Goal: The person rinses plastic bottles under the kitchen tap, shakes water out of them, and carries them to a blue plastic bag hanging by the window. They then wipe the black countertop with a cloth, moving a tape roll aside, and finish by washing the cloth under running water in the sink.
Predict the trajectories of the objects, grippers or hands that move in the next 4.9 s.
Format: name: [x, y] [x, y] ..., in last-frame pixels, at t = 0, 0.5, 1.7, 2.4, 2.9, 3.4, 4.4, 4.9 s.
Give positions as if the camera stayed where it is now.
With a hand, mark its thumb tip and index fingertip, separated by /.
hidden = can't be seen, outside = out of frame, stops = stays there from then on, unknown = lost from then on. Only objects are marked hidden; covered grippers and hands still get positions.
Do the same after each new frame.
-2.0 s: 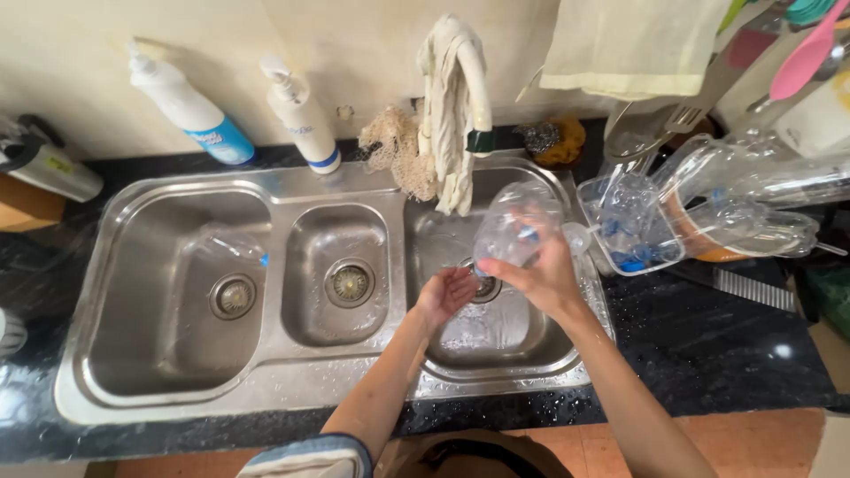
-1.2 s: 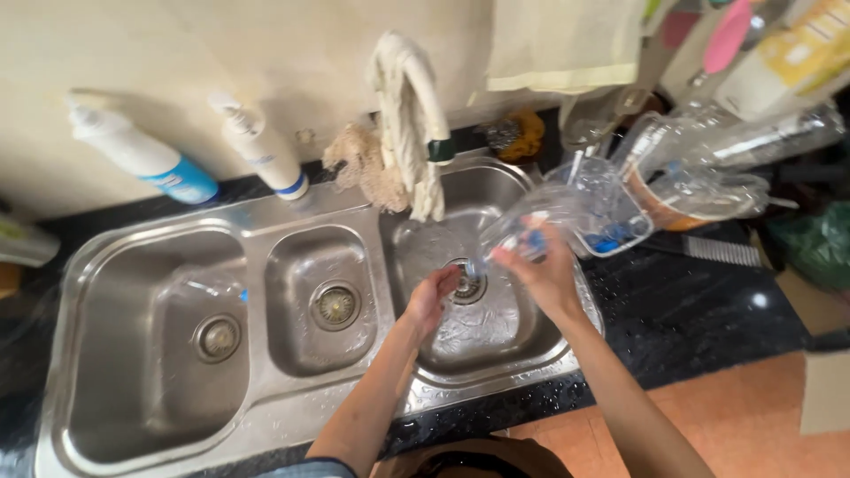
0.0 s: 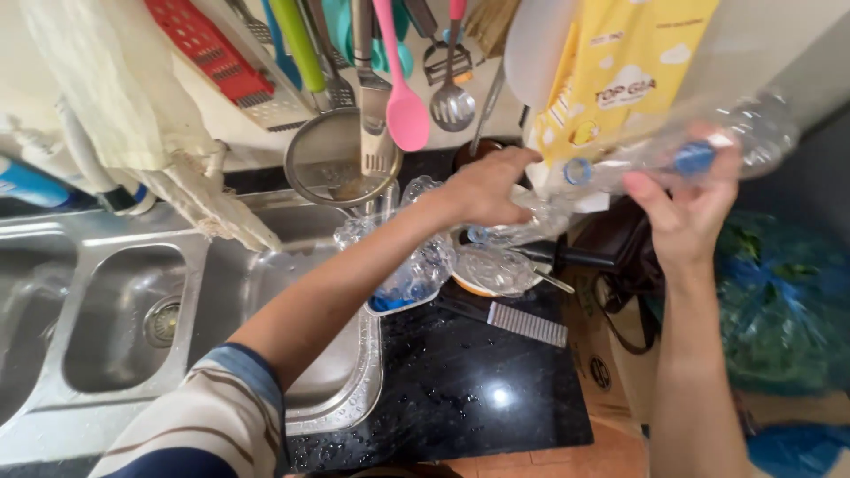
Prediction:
large clear plastic bottle: [684, 153] [539, 149] [543, 164] hidden hidden hidden hidden hidden
blue bottle cap: [692, 158] [569, 147] [609, 239] [388, 308] hidden hidden hidden hidden
small clear plastic bottle: outside outside outside outside outside [73, 277] outside outside
blue bottle cap: outside outside outside outside outside outside [30, 340] [81, 344]
left hand: [528, 221]/[536, 149] [537, 204]/[516, 105] [529, 201]/[524, 133] [211, 389]/[219, 378] [66, 342]/[77, 334] [105, 287]/[100, 254] [78, 382]/[107, 343] [63, 395]/[120, 429]
right hand: [631, 183]/[687, 142] [532, 191]/[548, 118] [614, 235]/[598, 214] [401, 323]/[390, 302] [457, 268]/[457, 257] [389, 348]/[391, 336] [132, 286]/[161, 315] [75, 344]/[89, 322]

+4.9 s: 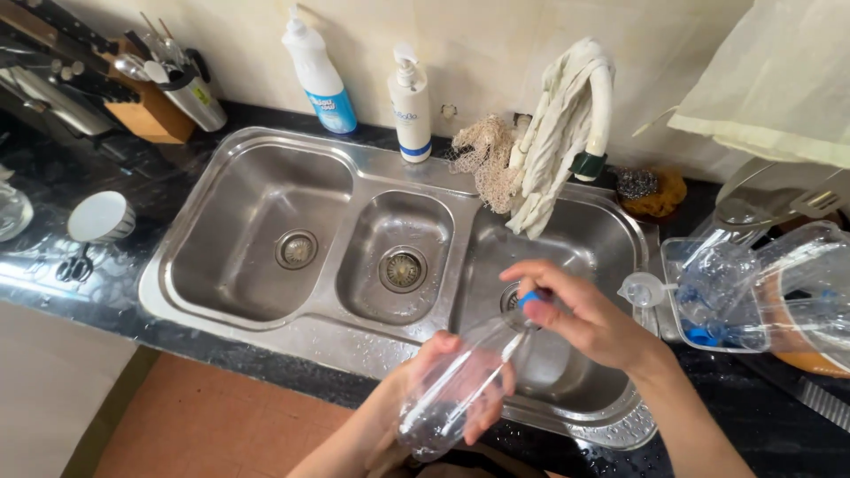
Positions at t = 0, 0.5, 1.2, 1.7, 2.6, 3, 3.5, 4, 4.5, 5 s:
small clear plastic bottle: [462, 382] [458, 369] [413, 335] [520, 292] [539, 258] [539, 253] [538, 257] [523, 290] [351, 285] [188, 284]
blue bottle cap: [531, 303] [516, 292] [538, 344] [551, 373] [553, 381] [554, 376] [599, 323] [522, 218] [549, 209] [576, 319]
left hand: [457, 337]/[497, 387] [474, 348]/[483, 354] [430, 342]/[433, 302] [535, 307]/[518, 259] [553, 273]/[532, 220] [553, 267]/[533, 214] [550, 271]/[529, 217] [538, 302]/[515, 253] [347, 271]/[352, 261] [212, 258]/[212, 269]
right hand: [530, 301]/[512, 279] [509, 299]/[500, 280] [475, 231]/[509, 187] [548, 356]/[548, 349] [555, 367]/[550, 361] [555, 361]/[550, 354] [601, 311]/[586, 308] [508, 207]/[493, 186] [528, 192]/[518, 184] [539, 293]/[531, 285]

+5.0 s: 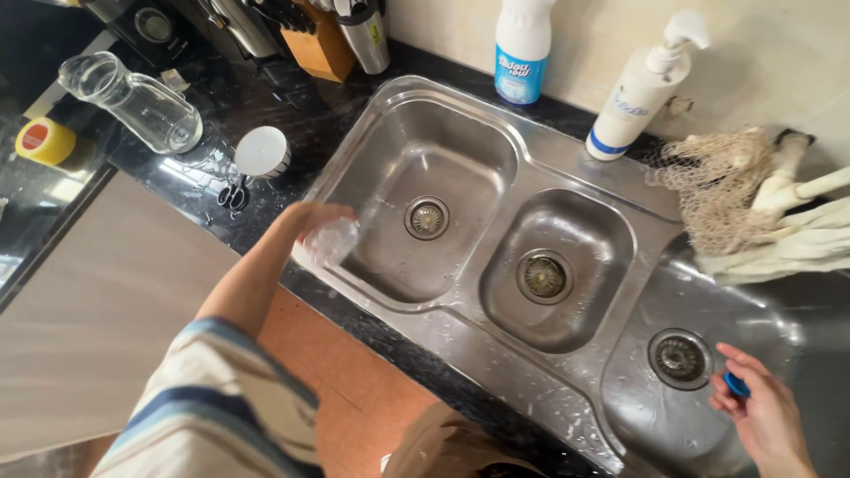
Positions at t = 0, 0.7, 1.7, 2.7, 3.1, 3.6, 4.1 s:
small clear plastic bottle: [332, 239] [431, 198] [344, 199] [371, 232] [415, 220] [488, 287] [496, 358]
blue bottle cap: [736, 385] [746, 461] [620, 356] [632, 382] [656, 396] [718, 310] [720, 298]
left hand: [357, 218]/[350, 224] [463, 195]/[455, 187] [355, 201]/[345, 185] [372, 258]/[379, 243] [453, 220]/[434, 209] [500, 263]/[508, 251] [494, 337]/[493, 310]
right hand: [735, 368]/[719, 350] [743, 435]/[730, 415] [611, 337]/[602, 323] [625, 362]/[616, 346] [652, 375]/[650, 351] [717, 293]/[753, 255] [682, 280]/[703, 264]

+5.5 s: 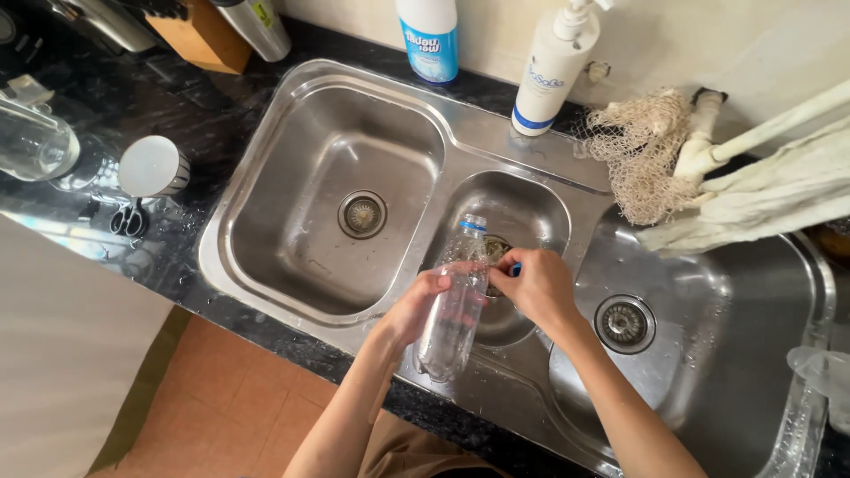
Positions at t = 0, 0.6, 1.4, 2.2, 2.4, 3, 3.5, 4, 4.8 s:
small clear plastic bottle: [453, 303] [444, 300] [433, 273] [345, 328] [363, 316] [395, 280] [376, 300] [371, 316] [372, 325]
blue bottle cap: [514, 270] [563, 252] [532, 242] hidden hidden hidden hidden hidden hidden
round metal sink strainer: [494, 258] [488, 263] [497, 250] [490, 261] [493, 264] [500, 243] [511, 219] stops
left hand: [447, 279]/[481, 266] [445, 284]/[472, 264] [431, 257]/[448, 239] [330, 312]/[352, 285] [357, 298]/[370, 273] [390, 259]/[398, 239] [370, 278]/[378, 260] [365, 296]/[372, 273] [369, 306]/[375, 282]
right hand: [489, 273]/[501, 272] [529, 246]/[529, 244] [517, 246]/[521, 248] [500, 268]/[503, 261] [504, 270]/[505, 269] [501, 249]/[514, 246] [525, 235]/[515, 227] [503, 300]/[504, 301] [497, 289]/[490, 266]

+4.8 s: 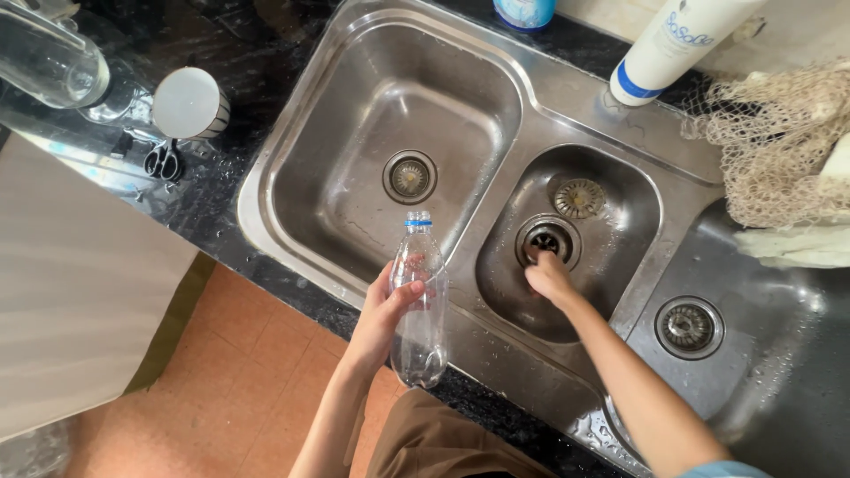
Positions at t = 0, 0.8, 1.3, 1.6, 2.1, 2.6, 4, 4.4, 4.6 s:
small clear plastic bottle: [418, 303] [390, 299] [331, 376] outside outside outside outside outside outside
blue bottle cap: hidden [564, 244] [649, 356] [498, 313] outside outside hidden hidden hidden
left hand: [418, 283]/[422, 256] [391, 283]/[395, 251] [319, 364]/[330, 322] outside/[188, 477] outside outside outside outside outside
right hand: [539, 269]/[533, 244] [547, 249]/[545, 247] [616, 338]/[618, 326] [471, 312]/[470, 301] outside outside outside outside outside

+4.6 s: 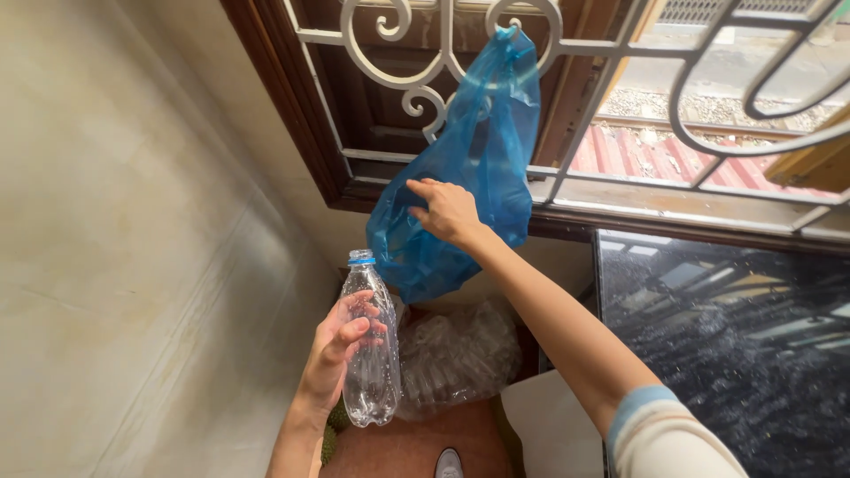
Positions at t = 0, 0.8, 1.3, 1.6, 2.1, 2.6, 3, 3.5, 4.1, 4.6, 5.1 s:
small clear plastic bottle: [369, 341] outside hidden hidden hidden hidden hidden hidden hidden hidden hidden
left hand: [360, 322]/[373, 295] outside unknown
right hand: [422, 212]/[411, 191] outside unknown

